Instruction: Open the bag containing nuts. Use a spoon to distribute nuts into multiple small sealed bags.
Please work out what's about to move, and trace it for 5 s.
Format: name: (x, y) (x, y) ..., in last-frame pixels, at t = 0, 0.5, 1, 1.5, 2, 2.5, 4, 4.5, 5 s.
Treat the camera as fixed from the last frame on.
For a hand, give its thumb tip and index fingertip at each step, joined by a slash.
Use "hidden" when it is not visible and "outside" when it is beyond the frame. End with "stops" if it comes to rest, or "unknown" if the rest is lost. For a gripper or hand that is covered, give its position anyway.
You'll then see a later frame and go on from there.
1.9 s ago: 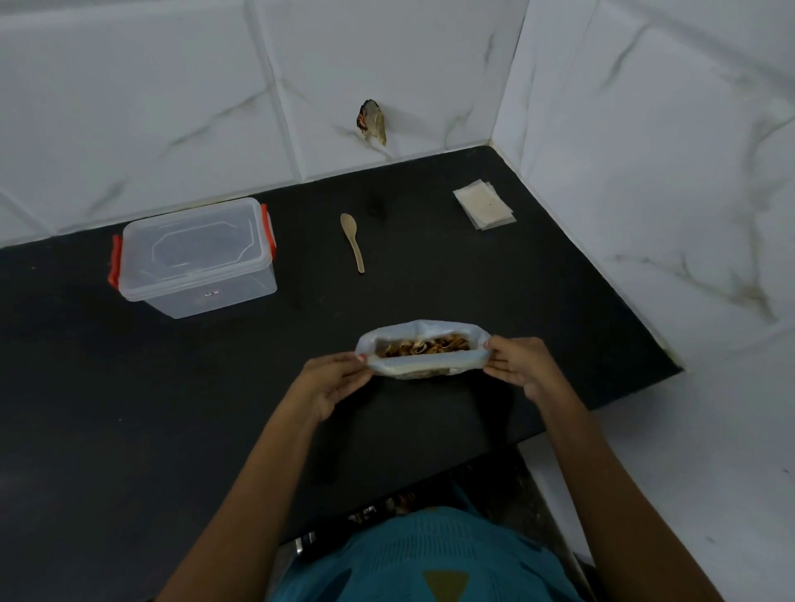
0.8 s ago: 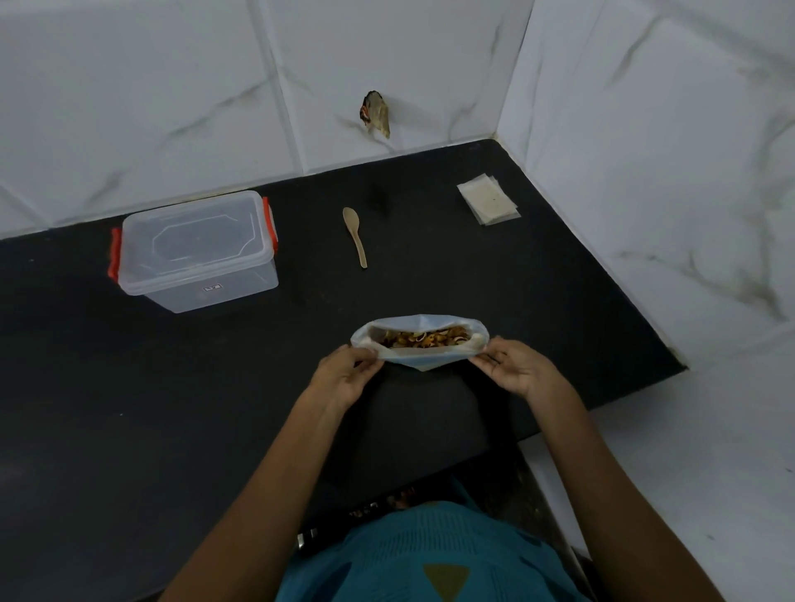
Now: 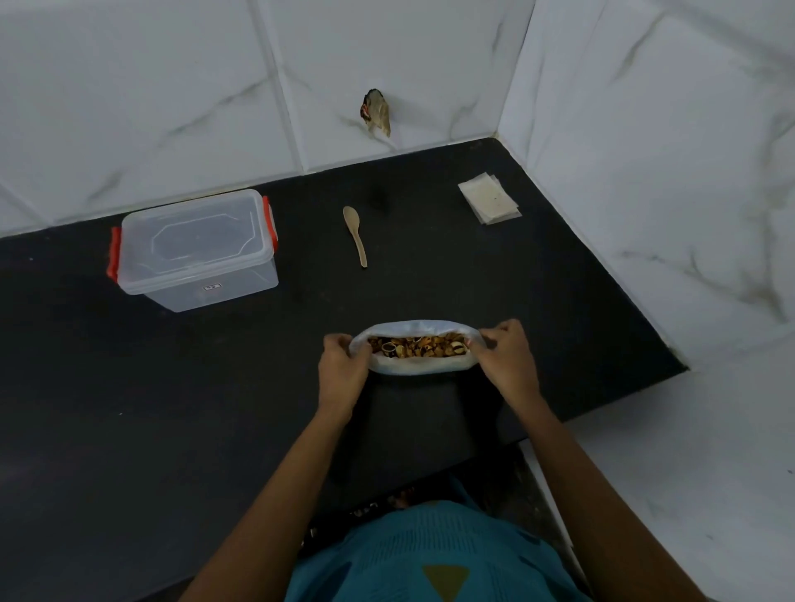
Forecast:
white plastic bag of nuts: (419, 348) (420, 345) (424, 347) (427, 352) (436, 349) (437, 355) (433, 343) (440, 338) (442, 348)
left hand: (366, 342)/(352, 335) (364, 326)/(370, 317) (364, 330)/(372, 320) (367, 330)/(369, 324) (373, 337)/(381, 335) (400, 363)/(393, 316) (417, 337)/(398, 332) (410, 340)/(413, 332) (405, 341)/(401, 333)
right hand: (471, 334)/(477, 327) (470, 327)/(468, 325) (469, 325)/(472, 328) (472, 344)/(479, 330) (497, 341)/(488, 344) (482, 361)/(478, 329) (455, 334)/(459, 322) (476, 334)/(465, 328) (472, 308)/(467, 302)

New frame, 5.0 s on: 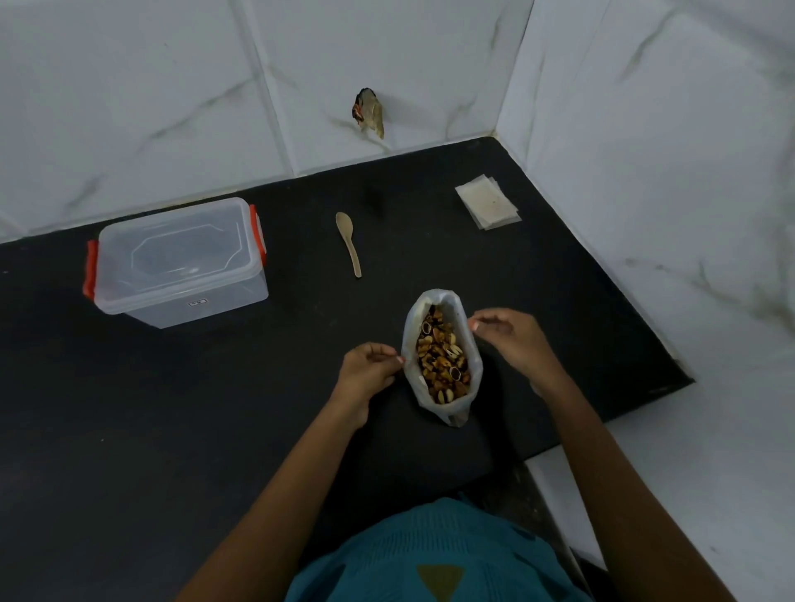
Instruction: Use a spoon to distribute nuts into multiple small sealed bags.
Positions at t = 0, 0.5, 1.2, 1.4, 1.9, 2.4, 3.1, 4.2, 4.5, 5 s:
small clear zip bag: (487, 202) (487, 202) (487, 202) (481, 201) (485, 196) (473, 211) (363, 352) (340, 386) (346, 380) (351, 371)
left hand: (402, 358)/(397, 350) (435, 234)/(436, 227) (475, 200)/(468, 209) (469, 203)/(469, 209) (477, 191)/(473, 195) (453, 207)/(454, 205) (344, 321)/(352, 311) (331, 368)/(337, 368) (333, 375)/(329, 372) (338, 363)/(337, 343)
right hand: (472, 324)/(467, 319) (481, 227)/(482, 222) (494, 207)/(503, 199) (493, 207)/(500, 199) (496, 193)/(503, 183) (479, 193)/(478, 185) (396, 323)/(387, 318) (334, 371)/(336, 377) (373, 351)/(369, 354) (355, 361)/(356, 348)

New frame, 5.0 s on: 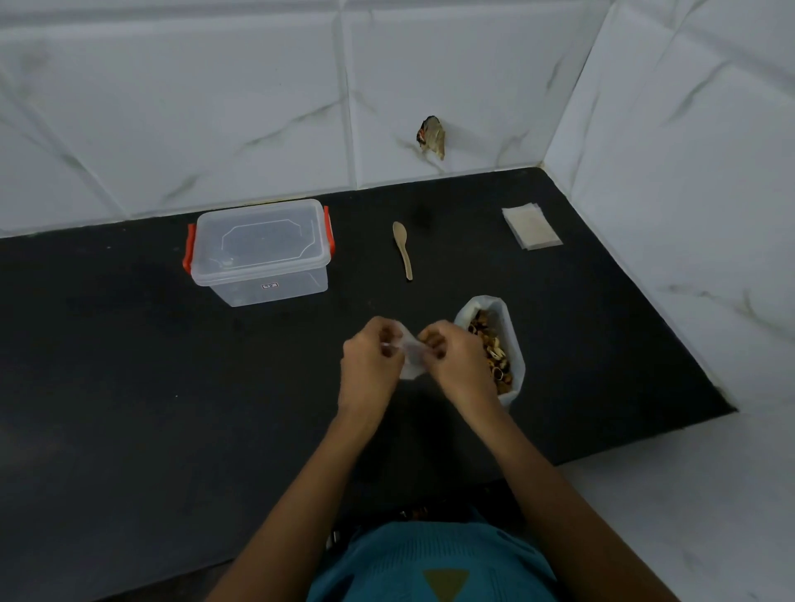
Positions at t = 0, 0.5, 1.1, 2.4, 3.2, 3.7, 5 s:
wooden spoon: (402, 249) (402, 249) (402, 249) (402, 249) (406, 247) (470, 297) (495, 369)
small clear zip bag: (410, 351) (409, 344) (407, 341) (377, 302) (372, 298) (398, 338) (452, 384)
left hand: (399, 344)/(400, 326) (397, 331)/(400, 316) (421, 362)/(406, 298) (407, 318)/(382, 277) (397, 308)/(380, 275) (423, 352)/(410, 312) (471, 396)/(469, 376)
right hand: (413, 344)/(415, 333) (421, 335)/(425, 335) (422, 328)/(424, 328) (408, 254)/(407, 256) (403, 253)/(407, 256) (480, 305)/(478, 307) (501, 370)/(500, 371)

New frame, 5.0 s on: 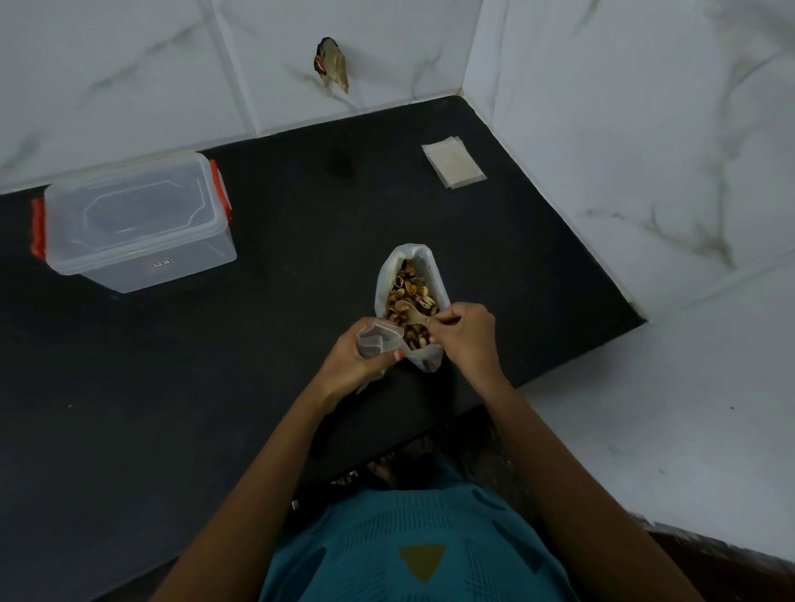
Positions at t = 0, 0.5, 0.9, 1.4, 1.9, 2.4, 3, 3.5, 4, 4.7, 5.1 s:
wooden spoon: (422, 319) (423, 318) (435, 312) (432, 308) (411, 323) (410, 320) (413, 317) (454, 296) (431, 292) (422, 298) (423, 299)
small clear zip bag: (379, 341) (384, 343) (369, 339) (367, 321) (378, 322) (388, 317) (387, 318) (367, 319) (373, 323) stops
left hand: (400, 351)/(398, 330) (403, 353)/(402, 333) (391, 352)/(382, 309) (395, 338)/(375, 294) (407, 347)/(385, 290) (411, 338)/(383, 287) (414, 333)/(386, 289) (394, 331)/(373, 284) (397, 336)/(387, 302) stops
right hand: (429, 319)/(428, 320) (427, 319)/(427, 321) (447, 317)/(444, 321) (446, 313)/(446, 317) (419, 326)/(419, 328) (410, 326)/(415, 326) (421, 322)/(426, 326) (462, 299)/(465, 301) (435, 293)/(434, 295) (427, 299)/(427, 301) (429, 298)/(429, 301)

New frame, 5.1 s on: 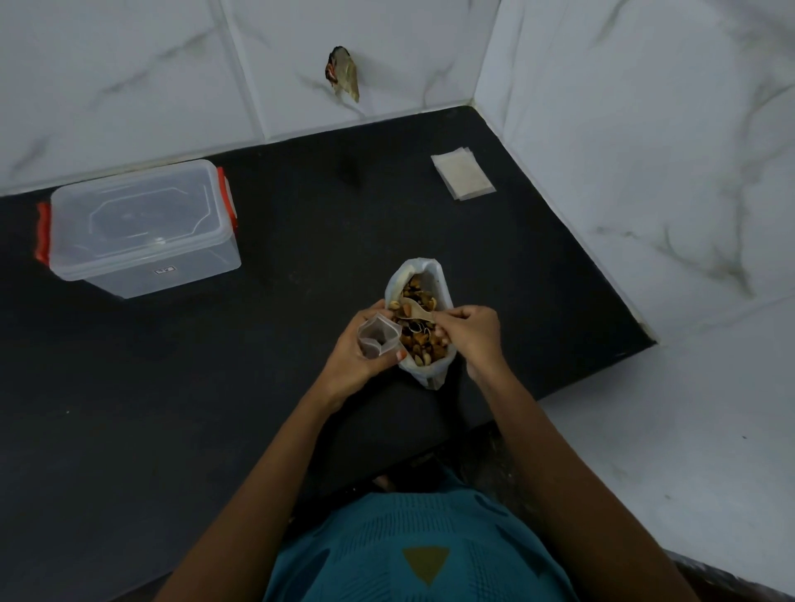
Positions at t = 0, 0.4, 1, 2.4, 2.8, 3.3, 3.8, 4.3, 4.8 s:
wooden spoon: (427, 315) (444, 318) (424, 322) (455, 327) (437, 323) (433, 340) (446, 336) (440, 319) (402, 326)
left hand: (402, 353)/(394, 317) (401, 353)/(385, 309) (408, 343)/(387, 300) (402, 355)/(382, 314) (404, 356)/(385, 315) (404, 359)/(386, 317) (402, 359)/(381, 312) (404, 349)/(384, 308) (410, 334)/(383, 294)
right hand: (433, 314)/(433, 318) (457, 325)/(456, 328) (437, 322)/(437, 325) (457, 327)/(460, 331) (442, 324)/(443, 327) (441, 338)/(441, 341) (459, 340)/(461, 344) (458, 324)/(458, 331) (410, 335)/(415, 342)

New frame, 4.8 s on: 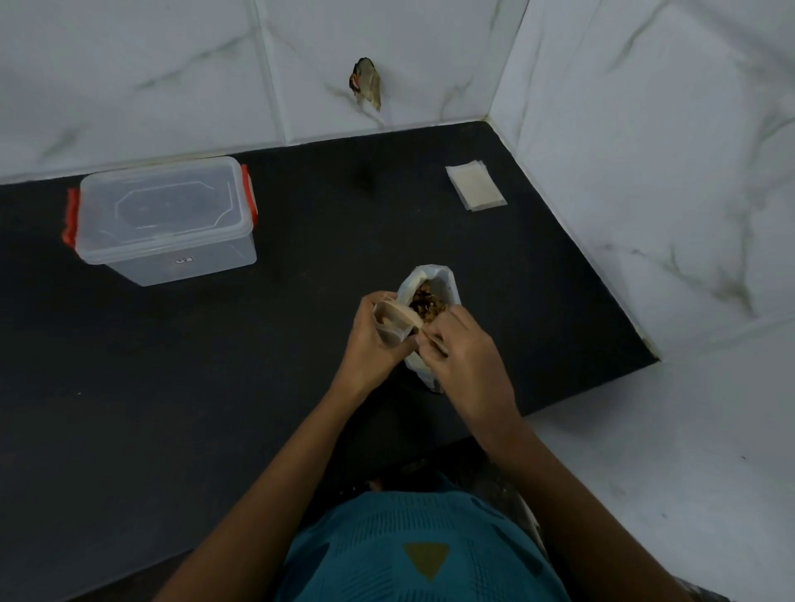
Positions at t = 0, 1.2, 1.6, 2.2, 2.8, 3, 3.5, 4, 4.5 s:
wooden spoon: (417, 324) (450, 308) (442, 312) (450, 320) (447, 328) (445, 332) (441, 343) stops
small clear zip bag: (393, 325) (390, 321) (393, 322) (387, 322) (388, 324) (387, 316) (377, 324) (380, 293) (373, 289)
left hand: (421, 335)/(397, 295) (413, 334)/(397, 293) (416, 333)/(397, 292) (411, 335)/(389, 296) (416, 337)/(392, 293) (424, 339)/(388, 285) (362, 291)/(364, 285) (380, 283)/(371, 248) (370, 266)/(370, 251)
right hand: (424, 334)/(428, 341) (467, 316)/(465, 319) (450, 322)/(454, 320) (458, 321)/(453, 317) (396, 321)/(396, 306) (388, 323)/(386, 309) (408, 301)/(403, 296) (401, 266)/(420, 222) (394, 263)/(394, 259)

